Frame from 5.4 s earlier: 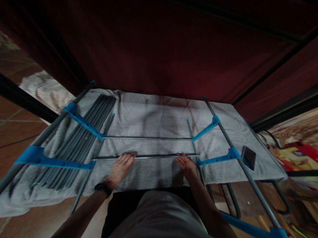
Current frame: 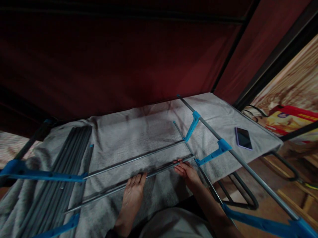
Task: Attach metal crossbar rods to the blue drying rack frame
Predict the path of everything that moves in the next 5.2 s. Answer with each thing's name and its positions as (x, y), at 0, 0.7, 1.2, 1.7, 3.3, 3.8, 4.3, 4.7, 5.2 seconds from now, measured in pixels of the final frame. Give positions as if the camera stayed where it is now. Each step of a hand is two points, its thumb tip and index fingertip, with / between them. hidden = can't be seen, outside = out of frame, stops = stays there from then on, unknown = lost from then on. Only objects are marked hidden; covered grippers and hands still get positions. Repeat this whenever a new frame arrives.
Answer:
gray metal crossbar rod: (140, 179) (143, 180) (148, 179) (151, 178) (154, 169) (145, 175) (138, 174) (135, 174) (134, 174)
left hand: (136, 186)/(145, 175) (125, 193)/(134, 182) (126, 196)/(135, 183) (127, 197)/(134, 182) (94, 195)/(89, 190) (88, 198)/(77, 203) unknown

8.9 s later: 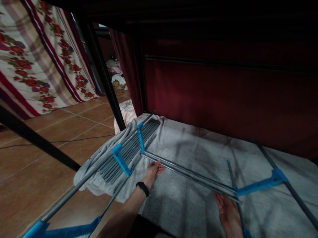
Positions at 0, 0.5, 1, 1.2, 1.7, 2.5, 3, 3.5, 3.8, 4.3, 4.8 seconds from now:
left hand: (161, 160)/(159, 164) (160, 162)/(159, 163) (159, 163)/(160, 160) (159, 163)/(160, 160) (158, 164)/(160, 160) (161, 164)/(159, 166) (166, 169)/(166, 171) (164, 175)/(170, 170) (164, 174)/(168, 171) (163, 173)/(167, 170) (158, 167)/(161, 165)
right hand: (224, 197)/(225, 196) (224, 196)/(224, 194) (226, 193)/(227, 196) (227, 193)/(227, 194) (225, 190)/(226, 191) (224, 195)/(225, 193) (226, 196)/(227, 192) unknown

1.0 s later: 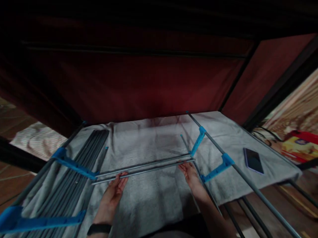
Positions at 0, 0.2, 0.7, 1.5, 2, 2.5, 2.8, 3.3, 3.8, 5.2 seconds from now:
gray metal crossbar rod: (148, 171) (147, 170) (147, 170) (152, 170) (154, 171) (152, 175) (153, 174) (154, 173) stops
left hand: (120, 178)/(120, 175) (120, 178)/(120, 175) (120, 179)/(120, 175) (123, 178)/(121, 181) (130, 179)/(131, 181) (130, 186)/(136, 176) (131, 185)/(135, 179) (129, 184)/(133, 178) (121, 182)/(125, 178) (120, 183)/(125, 178)

